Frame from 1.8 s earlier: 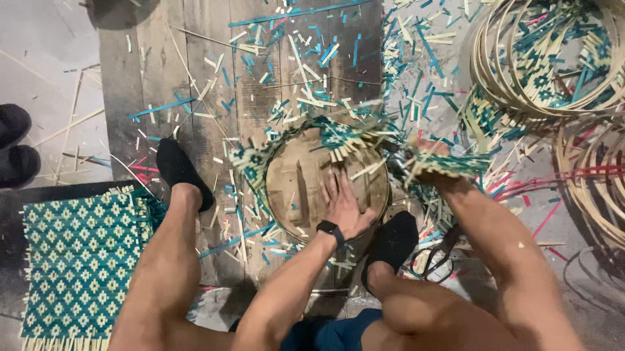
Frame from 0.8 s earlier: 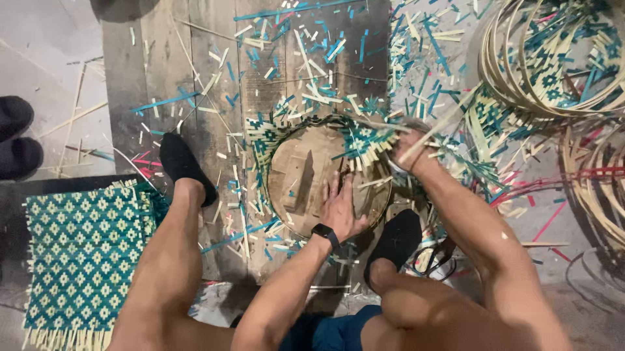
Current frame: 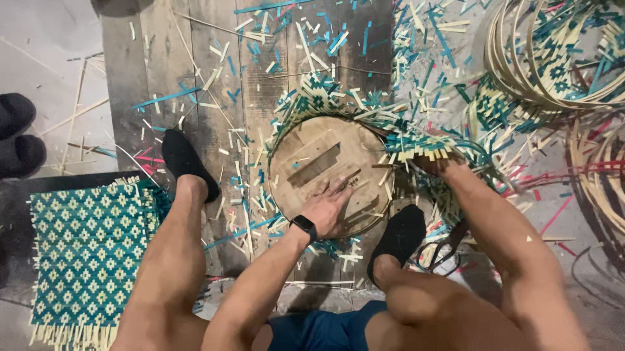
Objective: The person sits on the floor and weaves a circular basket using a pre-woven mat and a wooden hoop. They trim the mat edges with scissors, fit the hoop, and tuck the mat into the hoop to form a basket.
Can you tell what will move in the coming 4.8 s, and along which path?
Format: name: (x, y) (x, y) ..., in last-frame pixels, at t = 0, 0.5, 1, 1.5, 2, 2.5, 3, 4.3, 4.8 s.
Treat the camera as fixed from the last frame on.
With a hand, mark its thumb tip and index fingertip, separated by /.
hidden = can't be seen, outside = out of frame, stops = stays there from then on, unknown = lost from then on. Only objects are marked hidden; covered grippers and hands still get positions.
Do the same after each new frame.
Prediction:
ragged woven mat offcut: (405, 141) (406, 120) (420, 121) (434, 146) (447, 155) (455, 153) (444, 129) (500, 80) (577, 56)
gray-handled metal scissors: (408, 164) (415, 151) (410, 152) (402, 154) (389, 143) (383, 134) (377, 131) (501, 135) (432, 141)
left hand: (339, 230)/(350, 188) (335, 208)/(328, 175) (337, 139)/(292, 160) (349, 151)/(296, 155) (359, 160)/(307, 147) (365, 172)/(316, 145) (368, 178)/(320, 146) (371, 173)/(324, 146) (343, 144)/(320, 143)
right hand: (410, 150)/(419, 142) (415, 150)/(423, 146) (406, 147)/(414, 144) (399, 147)/(402, 148) (402, 138)/(406, 141) (419, 111)/(410, 122) (402, 122)/(403, 126) (495, 135)/(519, 140) (431, 166)/(446, 155)

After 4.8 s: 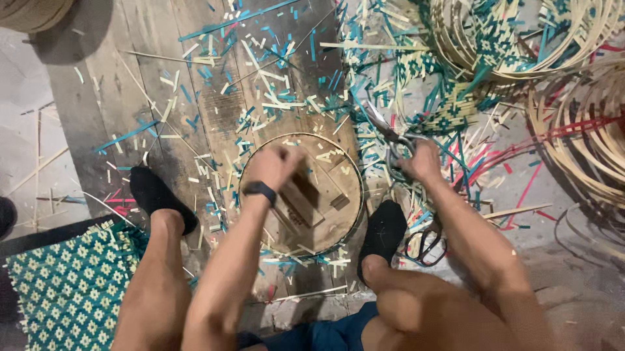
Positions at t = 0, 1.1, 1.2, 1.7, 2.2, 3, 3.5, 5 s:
round wooden mold: (302, 194) (302, 194) (302, 194) (302, 194) (302, 194) (302, 194) (302, 194) (301, 166)
round woven basket tray: (302, 195) (302, 195) (302, 195) (302, 195) (302, 195) (302, 195) (302, 195) (300, 167)
ragged woven mat offcut: (459, 68) (459, 68) (459, 68) (459, 68) (459, 68) (468, 30) (352, 53) (308, 83)
bundle of bamboo hoops: (522, 29) outside outside outside (607, 51) (565, 63) stops
left hand: (302, 152)/(281, 153) (302, 144)/(294, 134) (302, 143)/(294, 133) (303, 142)/(294, 131) (302, 145)/(294, 134) (306, 143)/(299, 133) (307, 143)/(301, 135) (268, 192)/(265, 196)
right hand: (398, 157)/(411, 144) (597, 66)/(609, 74) (610, 89)/(624, 94) (577, 142)/(581, 119) (496, 103)/(505, 83) (525, 15)/(521, 2) (376, 157)/(375, 149) (368, 163)/(373, 155)

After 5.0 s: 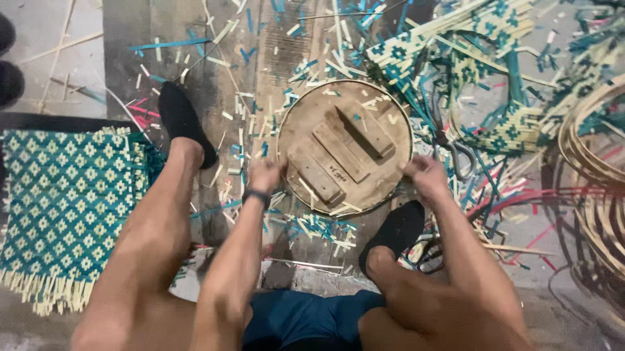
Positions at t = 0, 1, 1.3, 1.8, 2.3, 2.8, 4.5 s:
round wooden mold: (344, 147) (342, 144) (335, 153) (342, 149) (386, 210) (393, 208) (326, 135)
round woven basket tray: (344, 148) (342, 150) (332, 165) (317, 172) (256, 116) outside outside
ragged woven mat offcut: (439, 49) (439, 49) (439, 49) (439, 49) (439, 49) (439, 49) (552, 16)
square teal patterned woven mat: (68, 205) (68, 205) (68, 205) (68, 205) (68, 205) (68, 205) (3, 214)
left hand: (287, 163)/(282, 167) (316, 206)/(315, 208) (308, 198)/(299, 201) (295, 177)/(281, 150) (200, 141)/(217, 137) (267, 76)/(276, 72) (183, 151)/(179, 143)
right hand: (401, 165)/(407, 159) (391, 186)/(394, 189) (339, 183)/(359, 153) (330, 173)/(336, 149) (444, 199)/(420, 182) (451, 194)/(428, 183) (586, 2)/outside

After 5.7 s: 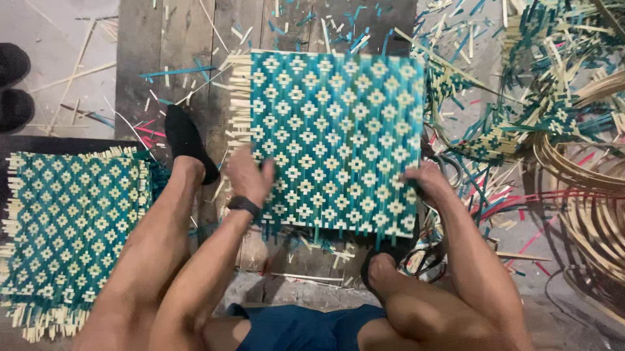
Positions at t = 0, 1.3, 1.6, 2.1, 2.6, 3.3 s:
bundle of bamboo hoops: (586, 132) (586, 132) (586, 132) (586, 132) outside outside
square teal patterned woven mat: (334, 142) (341, 130) (343, 123) (365, 126) (367, 128) (361, 149)
left hand: (280, 165)/(264, 151) (275, 147)/(268, 145) (308, 165)/(303, 130) (340, 205)/(358, 163) (340, 201)/(360, 162) (346, 210)/(363, 163)
right hand: (401, 171)/(399, 165) (407, 145)/(411, 135) (411, 142)/(416, 134) (573, 161)/(585, 156) outside outside

